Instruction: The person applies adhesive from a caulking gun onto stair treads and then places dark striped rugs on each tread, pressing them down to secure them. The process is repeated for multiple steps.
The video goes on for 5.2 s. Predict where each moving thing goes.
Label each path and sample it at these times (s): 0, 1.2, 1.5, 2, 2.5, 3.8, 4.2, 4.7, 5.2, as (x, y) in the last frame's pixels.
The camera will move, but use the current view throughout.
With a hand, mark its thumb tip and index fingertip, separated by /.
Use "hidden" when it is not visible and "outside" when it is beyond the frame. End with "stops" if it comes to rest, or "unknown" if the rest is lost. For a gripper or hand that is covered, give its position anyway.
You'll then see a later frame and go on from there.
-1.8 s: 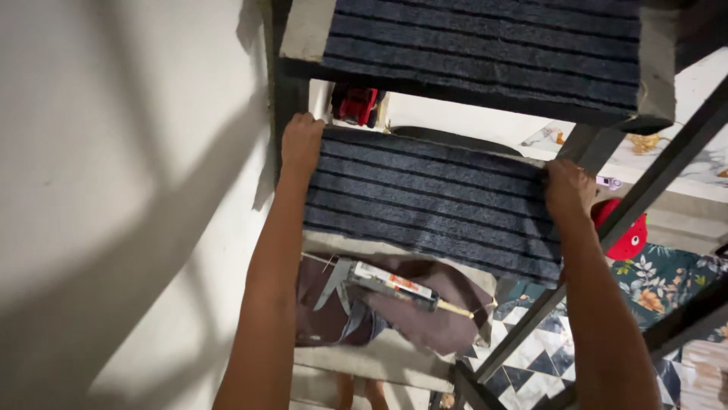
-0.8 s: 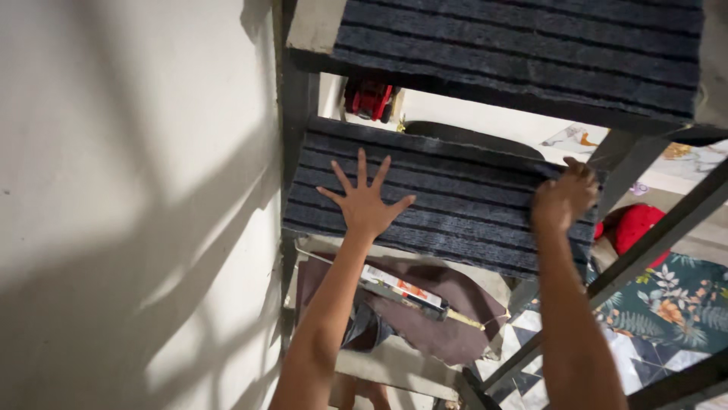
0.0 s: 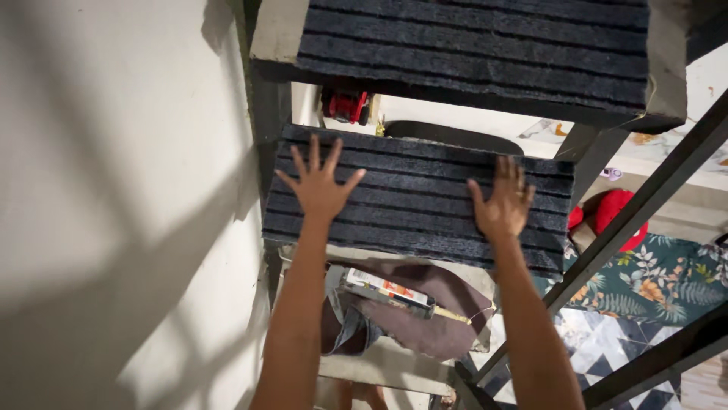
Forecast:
dark blue striped rug: (419, 200) (424, 208) (428, 225) (431, 227) (433, 209) (422, 199) (429, 177) (443, 177) (439, 177)
left hand: (362, 175)/(338, 142) (342, 201)/(317, 175) (348, 204)/(320, 182) (427, 209)/(430, 187) (404, 189)/(396, 163) (364, 239)/(360, 212) (348, 190)/(331, 178) (398, 176)/(373, 141) (436, 153)/(437, 129)
right hand: (472, 182)/(505, 158) (485, 222)/(527, 203) (509, 217)/(554, 207) (430, 205)/(447, 181) (446, 196)/(472, 171) (402, 255)/(419, 221) (484, 232)/(514, 216) (464, 197)/(495, 168) (446, 155)/(461, 128)

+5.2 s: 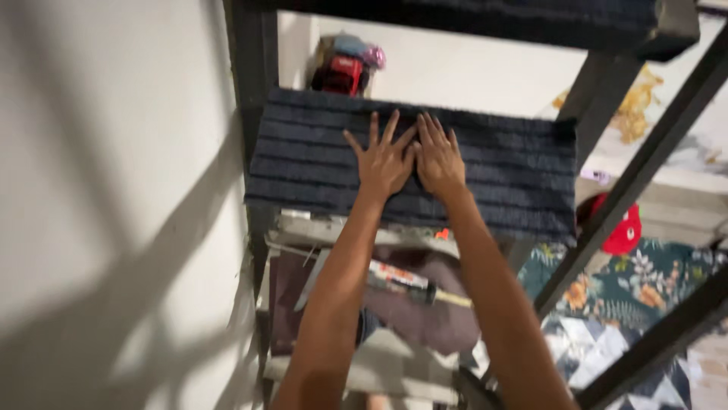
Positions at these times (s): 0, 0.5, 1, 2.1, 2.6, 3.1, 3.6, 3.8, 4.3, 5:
dark blue striped rug: (414, 165) (414, 178) (415, 138) (432, 125) stops
caulking gun: (384, 277) (384, 277) (384, 277) (368, 254) (406, 336) (453, 372) (406, 362) (380, 347) (337, 400) (385, 228)
maroon-backed rug: (392, 310) (392, 310) (392, 310) (392, 310) (392, 310) (397, 241) (379, 298) (370, 302) (388, 296) (388, 296)
left hand: (411, 143)/(410, 119) (341, 143)/(324, 114) (311, 145)/(287, 119) (334, 253)/(326, 249) (348, 300)/(358, 306) (382, 241)/(387, 235) (356, 314)/(344, 307) (333, 314)/(332, 308) (344, 249)/(379, 248) (381, 162)/(391, 167)
right hand: (422, 146)/(435, 117) (501, 162)/(543, 140) (528, 167)/(565, 147) (378, 221)/(368, 224) (407, 265)/(399, 263) (459, 310)/(438, 297) (442, 306)/(420, 305) (417, 314)/(402, 310) (396, 296)/(371, 302) (397, 268)/(399, 256)

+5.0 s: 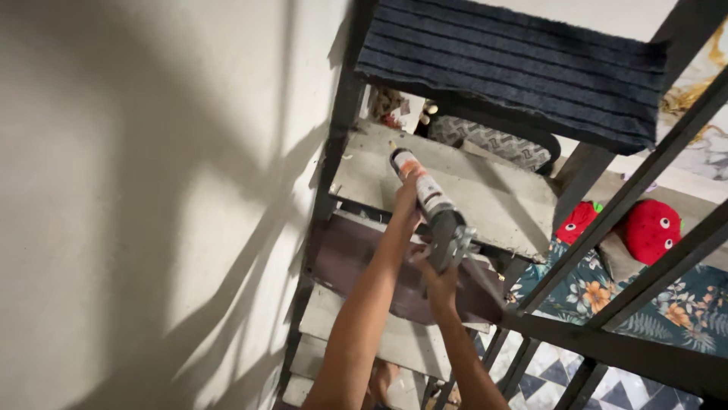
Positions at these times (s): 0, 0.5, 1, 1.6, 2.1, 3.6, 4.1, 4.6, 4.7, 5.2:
caulking gun: (430, 198) (431, 181) (447, 187) (520, 234) (577, 271) (426, 244) (430, 238) (428, 253) (439, 252) (528, 286)
left hand: (417, 168)/(425, 175) (415, 156)/(424, 161) (476, 242)/(457, 218) (533, 310)/(509, 257) (575, 346)/(558, 288) (447, 270)/(445, 249) (451, 249)/(446, 231) (482, 311)/(452, 259) (491, 312)/(468, 262) (550, 362)/(548, 318)
right hand: (419, 257)/(422, 247) (425, 236)/(429, 237) (463, 234)/(442, 232) (514, 279)/(488, 264) (552, 306)/(533, 282) (438, 289)/(438, 283) (448, 274)/(448, 275) (451, 285)/(457, 277) (460, 285)/(468, 280) (523, 322)/(523, 319)

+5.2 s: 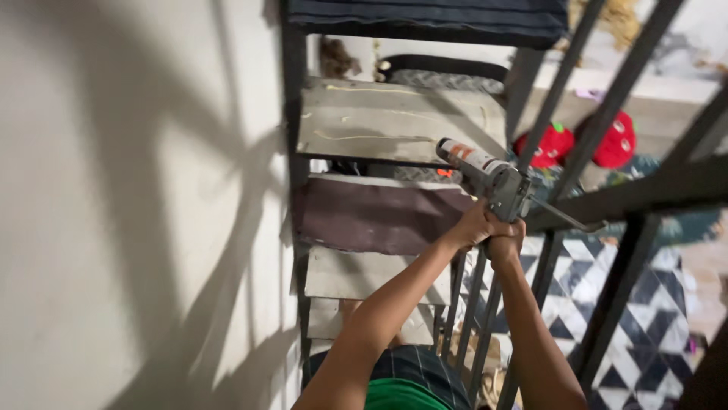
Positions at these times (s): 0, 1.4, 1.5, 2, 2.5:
caulking gun: (480, 167) (404, 136) (407, 138) (442, 143) (455, 158)
left hand: (513, 234)/(508, 201) (447, 193)/(416, 162) (449, 194)/(419, 164) (475, 203)/(457, 170) (417, 153)/(427, 150)
right hand: (488, 213)/(488, 212) (423, 179)/(425, 177) (425, 179)/(427, 178) (451, 183)/(458, 181) (480, 217)/(472, 194)

